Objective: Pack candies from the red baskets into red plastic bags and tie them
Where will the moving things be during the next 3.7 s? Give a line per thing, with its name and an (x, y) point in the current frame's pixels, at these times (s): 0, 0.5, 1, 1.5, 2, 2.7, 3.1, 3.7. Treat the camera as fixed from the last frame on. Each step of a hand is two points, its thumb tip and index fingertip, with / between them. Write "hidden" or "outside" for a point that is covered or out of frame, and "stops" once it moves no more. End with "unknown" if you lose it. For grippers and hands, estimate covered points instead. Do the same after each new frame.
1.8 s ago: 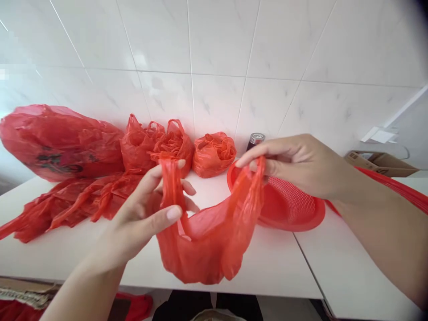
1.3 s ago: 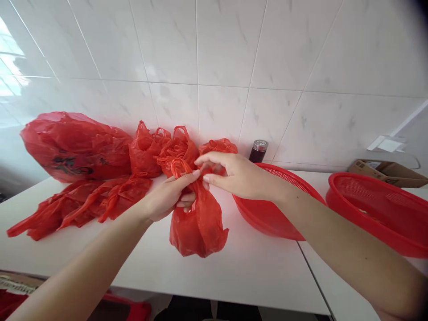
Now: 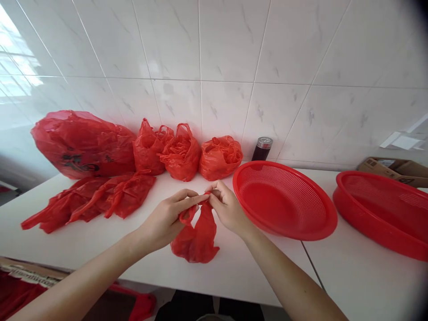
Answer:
red plastic bag: (196, 236) (197, 221) (193, 225) (192, 220) (194, 219) (193, 215) (191, 212) (195, 212)
left hand: (187, 213)/(208, 199) (170, 229)/(179, 228) (179, 207)/(181, 216) (175, 208)/(176, 213) (176, 210)/(177, 210) (176, 208)/(177, 208) (161, 212)/(164, 222) (189, 199)/(186, 199)
right hand: (205, 198)/(205, 199) (219, 191)/(216, 188) (207, 195)/(204, 194) (216, 193)/(214, 195) (215, 192)/(216, 195) (215, 189)/(216, 191) (219, 189)/(219, 189) (220, 184)/(219, 187)

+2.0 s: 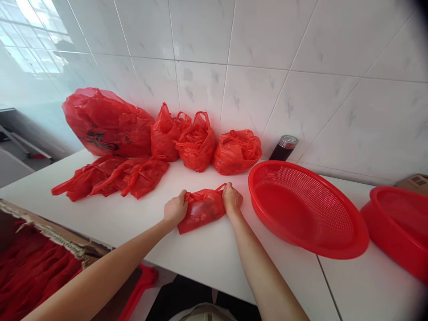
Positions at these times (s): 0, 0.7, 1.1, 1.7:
left hand: (186, 198)/(187, 199) (186, 196)/(187, 197) (172, 198)/(174, 208) (201, 190)/(198, 189)
right hand: (227, 187)/(227, 189) (227, 184)/(227, 186) (231, 184)/(231, 184) (233, 179)/(232, 182)

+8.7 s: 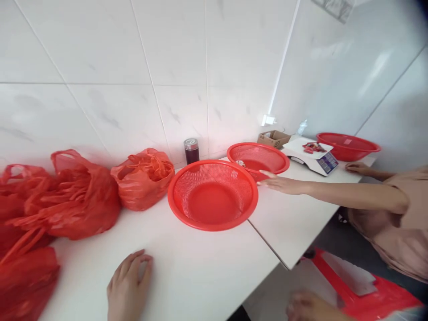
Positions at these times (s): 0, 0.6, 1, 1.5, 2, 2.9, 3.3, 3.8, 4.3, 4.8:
red plastic bag: hidden hidden hidden (143, 172) (125, 231) (138, 197) (173, 299) outside outside outside
red perforated plastic basket: (258, 160) (258, 160) (258, 160) (246, 173) (229, 199) stops
handful of wrapped candies: (241, 164) (241, 164) (241, 164) (241, 164) (241, 164) (241, 164) (241, 164) (241, 164) (241, 164) (208, 212)
left hand: (147, 263)/(149, 261) (147, 262)/(149, 260) (141, 225)/(138, 215) (139, 198)/(145, 185) (140, 266)/(143, 261) unknown

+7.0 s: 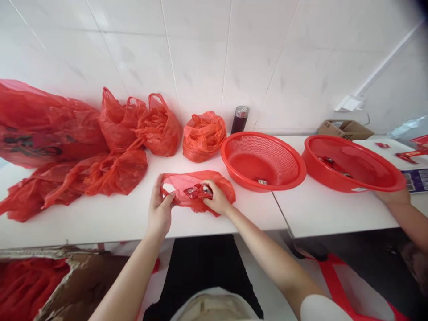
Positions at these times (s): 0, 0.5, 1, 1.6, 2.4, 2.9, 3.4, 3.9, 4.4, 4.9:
red plastic bag: (196, 191) (182, 186) (193, 191) (192, 193) (187, 199) (183, 203) (184, 204) (180, 199) (187, 203) (205, 201)
handful of wrapped candies: (199, 191) (195, 194) (190, 200) (190, 201) (190, 200) (190, 199) (183, 201) hidden hidden hidden
small red wrapped candy: (263, 182) (263, 182) (263, 182) (250, 173) (222, 194) (190, 217) (178, 222) hidden hidden hidden
small dark red wrapped candy: hidden hidden hidden hidden (238, 177) (240, 173) (222, 166) hidden hidden hidden
left hand: (176, 192)/(163, 174) (157, 190)/(139, 166) (157, 189)/(144, 166) (156, 199)/(146, 179) unknown

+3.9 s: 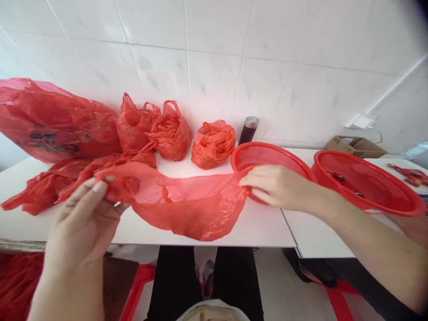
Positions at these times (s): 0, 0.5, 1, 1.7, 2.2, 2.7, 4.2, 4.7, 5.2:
red plastic bag: (191, 205) (204, 211) (217, 209) (214, 207) (222, 225) (207, 219) (159, 162) (160, 170) (160, 170)
red perforated plastic basket: (273, 166) (273, 166) (273, 166) (273, 166) (273, 166) (273, 166) (273, 166) (273, 189) (348, 175)
red perforated plastic basket: (366, 183) (366, 183) (366, 183) (366, 183) (366, 183) (366, 183) (376, 180) (321, 188) (263, 197)
left hand: (107, 181)/(107, 180) (147, 162)/(161, 149) (220, 153)/(215, 168) (207, 197)/(211, 202) (207, 187)/(218, 184) (198, 187)/(210, 180) (173, 172)/(172, 158) (258, 180)/(258, 174) unknown

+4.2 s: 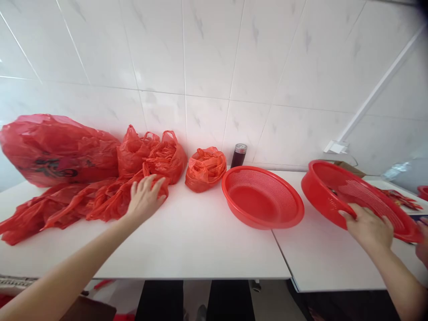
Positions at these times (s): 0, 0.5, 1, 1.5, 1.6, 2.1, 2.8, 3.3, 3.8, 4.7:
red plastic bag: (154, 185) (154, 193) stops
red plastic bag: hidden hidden hidden (208, 160) (207, 159) (205, 138) (201, 199) (205, 214) (195, 257) (192, 275)
red perforated plastic basket: (262, 197) (263, 211) (332, 197) stops
red perforated plastic basket: (354, 201) (307, 209) (252, 219) (276, 204) stops
left hand: (166, 195)/(167, 182) (246, 202)/(247, 196) unknown

